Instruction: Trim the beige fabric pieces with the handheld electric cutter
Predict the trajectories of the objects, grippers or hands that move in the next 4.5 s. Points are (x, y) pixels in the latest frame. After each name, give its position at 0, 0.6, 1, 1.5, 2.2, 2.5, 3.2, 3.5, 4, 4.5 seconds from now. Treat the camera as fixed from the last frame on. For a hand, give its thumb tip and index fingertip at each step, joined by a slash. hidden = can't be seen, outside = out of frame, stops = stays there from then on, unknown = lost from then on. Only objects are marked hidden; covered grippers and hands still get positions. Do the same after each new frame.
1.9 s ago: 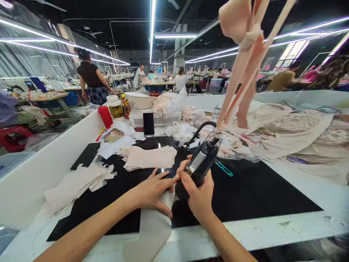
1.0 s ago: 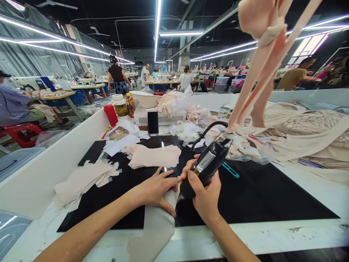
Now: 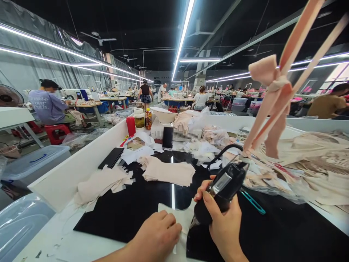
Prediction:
black handheld electric cutter: (221, 191) (228, 189) (228, 188) (239, 193) (211, 169) (199, 165) (205, 168) (204, 168) (200, 168) (206, 172)
beige fabric piece: (172, 237) (162, 232) (156, 234) (156, 240) (158, 241) (158, 240) stops
left hand: (174, 234)/(178, 235) (158, 222)/(175, 225) (169, 203)/(177, 203) (168, 206)/(177, 207) (170, 211)/(178, 209) (169, 210)/(177, 209) (167, 211)/(177, 209) stops
right hand: (201, 188)/(211, 180) (206, 187)/(216, 180) (206, 185)/(216, 178) (212, 192)/(223, 184) (193, 168)/(204, 162) (184, 165)/(194, 160) (188, 167)/(199, 162) (187, 168)/(197, 162) (185, 167)/(193, 162) (188, 172)/(198, 167)

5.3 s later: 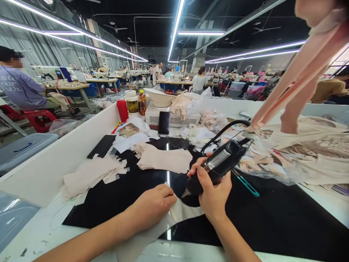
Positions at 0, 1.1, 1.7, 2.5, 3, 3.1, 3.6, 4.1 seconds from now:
black handheld electric cutter: (217, 165) (229, 169) (251, 183) (247, 180) (232, 177) (232, 176) (222, 173) (216, 169)
beige fabric piece: (153, 226) (151, 228) (147, 218) (147, 219) (147, 219) (147, 219) (146, 218) (142, 218)
left hand: (171, 201)/(175, 204) (170, 202)/(177, 204) (175, 211)/(182, 214) (184, 230)/(186, 212) (186, 228)/(187, 211) (186, 228)/(187, 211) (186, 228)/(187, 212) (186, 225)/(185, 212)
right hand: (196, 165)/(207, 159) (204, 168)/(215, 161) (217, 182)/(231, 172) (216, 180)/(228, 170) (205, 177)/(216, 168) (204, 177)/(216, 167) (196, 174)/(208, 166) (189, 171)/(200, 166)

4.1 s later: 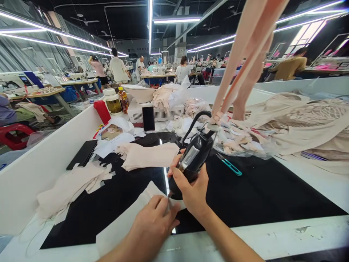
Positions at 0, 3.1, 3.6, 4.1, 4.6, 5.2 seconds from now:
black handheld electric cutter: (192, 160) (215, 144) stops
beige fabric piece: (134, 221) hidden (144, 166) (152, 158) (155, 156) (152, 157)

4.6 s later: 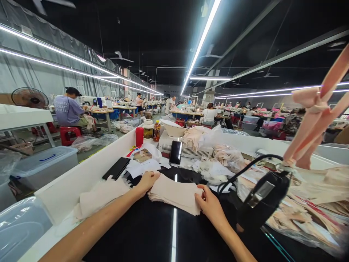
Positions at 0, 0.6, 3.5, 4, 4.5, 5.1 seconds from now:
beige fabric piece: hidden hidden outside outside outside (159, 253)
left hand: (161, 175)/(158, 175) (159, 175)/(158, 173) (176, 235)/(162, 252) outside (171, 253)/(175, 250) outside/(180, 260)
right hand: (197, 193)/(196, 188) (191, 195)/(187, 185) unknown

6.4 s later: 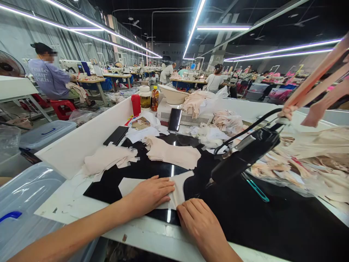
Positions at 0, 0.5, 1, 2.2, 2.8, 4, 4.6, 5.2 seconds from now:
black handheld electric cutter: (245, 155) (245, 155) (261, 157) (246, 191) (243, 192) (239, 190) (237, 188) (234, 188)
left hand: (170, 199)/(176, 190) (172, 205)/(179, 199) (185, 223)/(180, 223) (188, 218)/(186, 220) (187, 213)/(185, 213) (182, 216)/(185, 219) stops
right hand: (182, 205)/(179, 214) (251, 188)/(272, 182) (228, 153)/(249, 143) (218, 195)/(235, 179) (214, 194)/(231, 179) (213, 191)/(229, 178) (212, 187)/(228, 175) (209, 187)/(226, 176)

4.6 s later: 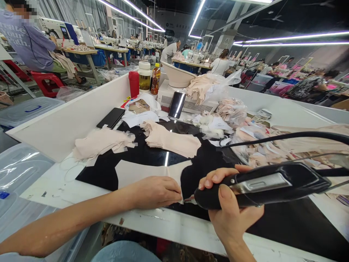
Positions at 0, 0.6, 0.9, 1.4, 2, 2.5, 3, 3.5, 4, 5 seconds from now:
black handheld electric cutter: (262, 186) (257, 186) (262, 179) (258, 168) (255, 158) (249, 156) (243, 154) (249, 160) (252, 163) (238, 156)
beige fabric piece: (152, 180) (152, 179) (152, 180) (149, 183) (144, 184) (143, 184) (143, 184) (143, 184) (144, 185) (146, 186)
left hand: (179, 201)/(182, 204) (179, 202)/(181, 204) (177, 202)/(179, 200) (176, 210)/(176, 207) (185, 190)/(187, 183) (185, 191)/(185, 184) (185, 193)/(186, 184) (186, 192)/(186, 184) (179, 187)/(181, 189) (181, 189)/(184, 187)
right hand: (218, 179)/(237, 168) (215, 178)/(235, 168) (220, 172)/(237, 162) unknown

